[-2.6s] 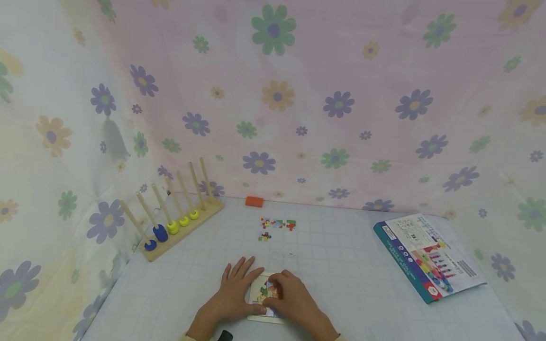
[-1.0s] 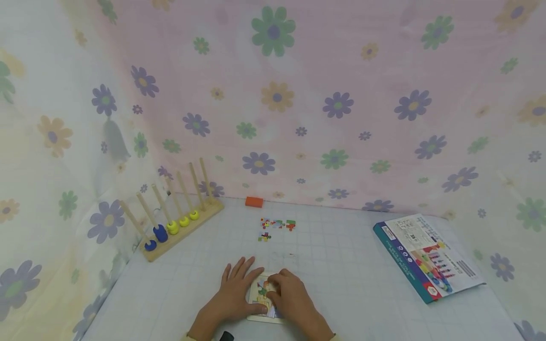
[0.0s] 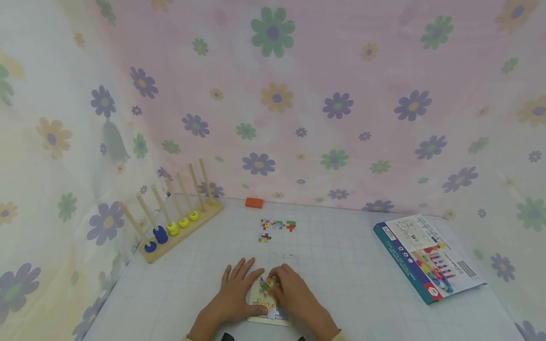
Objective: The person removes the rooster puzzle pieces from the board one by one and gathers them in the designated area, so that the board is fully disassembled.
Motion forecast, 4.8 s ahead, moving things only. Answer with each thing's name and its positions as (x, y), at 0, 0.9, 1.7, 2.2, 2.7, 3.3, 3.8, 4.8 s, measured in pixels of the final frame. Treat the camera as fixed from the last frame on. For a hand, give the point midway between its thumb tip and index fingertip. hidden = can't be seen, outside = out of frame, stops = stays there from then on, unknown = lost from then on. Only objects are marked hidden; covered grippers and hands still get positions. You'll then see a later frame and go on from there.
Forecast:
green and multicolored puzzle piece: (267, 285) (277, 239) stops
right hand: (274, 283) (286, 239) (284, 244) (285, 294) (286, 303) stops

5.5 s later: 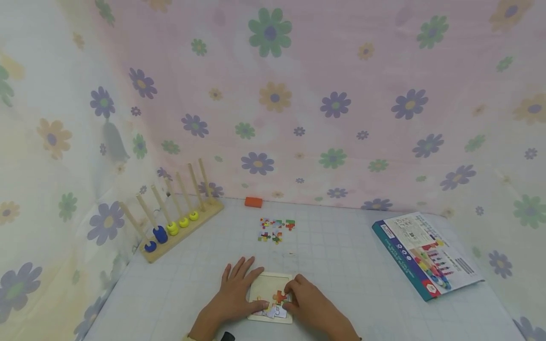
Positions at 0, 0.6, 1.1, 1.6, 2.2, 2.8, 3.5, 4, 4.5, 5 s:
orange puzzle piece: (280, 297) (291, 259) (289, 236) stops
right hand: (289, 304) (299, 262) (298, 240) (298, 239) (298, 240) (263, 302) (263, 309) stops

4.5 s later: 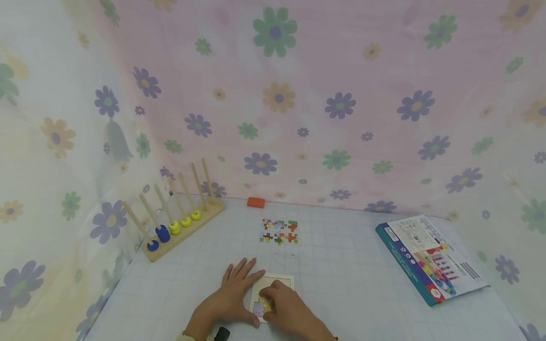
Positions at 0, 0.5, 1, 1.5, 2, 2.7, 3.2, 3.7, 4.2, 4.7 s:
purple and yellow corner puzzle piece: (258, 307) (259, 307) (260, 307) (259, 306) (257, 301) (264, 253) stops
right hand: (265, 309) (265, 311) (264, 312) (263, 309) (261, 304) (269, 254) (270, 252) (270, 251) (273, 261) (273, 309)

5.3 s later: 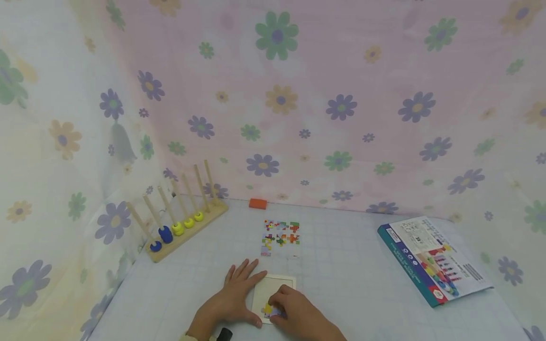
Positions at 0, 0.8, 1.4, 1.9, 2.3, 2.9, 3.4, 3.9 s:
yellow and lilac edge puzzle piece: (270, 310) (268, 306) (282, 260) (279, 250) stops
right hand: (274, 316) (273, 310) (288, 264) (285, 253) (284, 253) (284, 254) (285, 253) (288, 292)

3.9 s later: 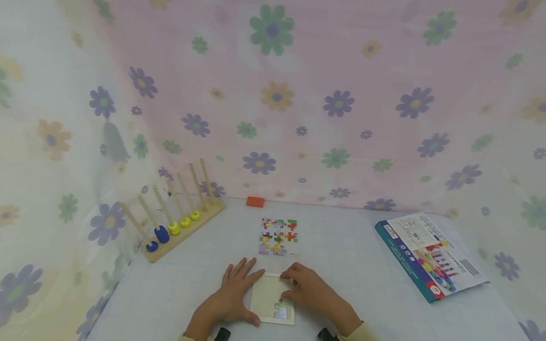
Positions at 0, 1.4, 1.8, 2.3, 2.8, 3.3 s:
green and lilac corner puzzle piece: (281, 310) (280, 309) (281, 309) (280, 309) (284, 284) (290, 251)
right hand: (286, 290) (283, 315) (284, 314) (285, 314) (288, 285) (295, 254)

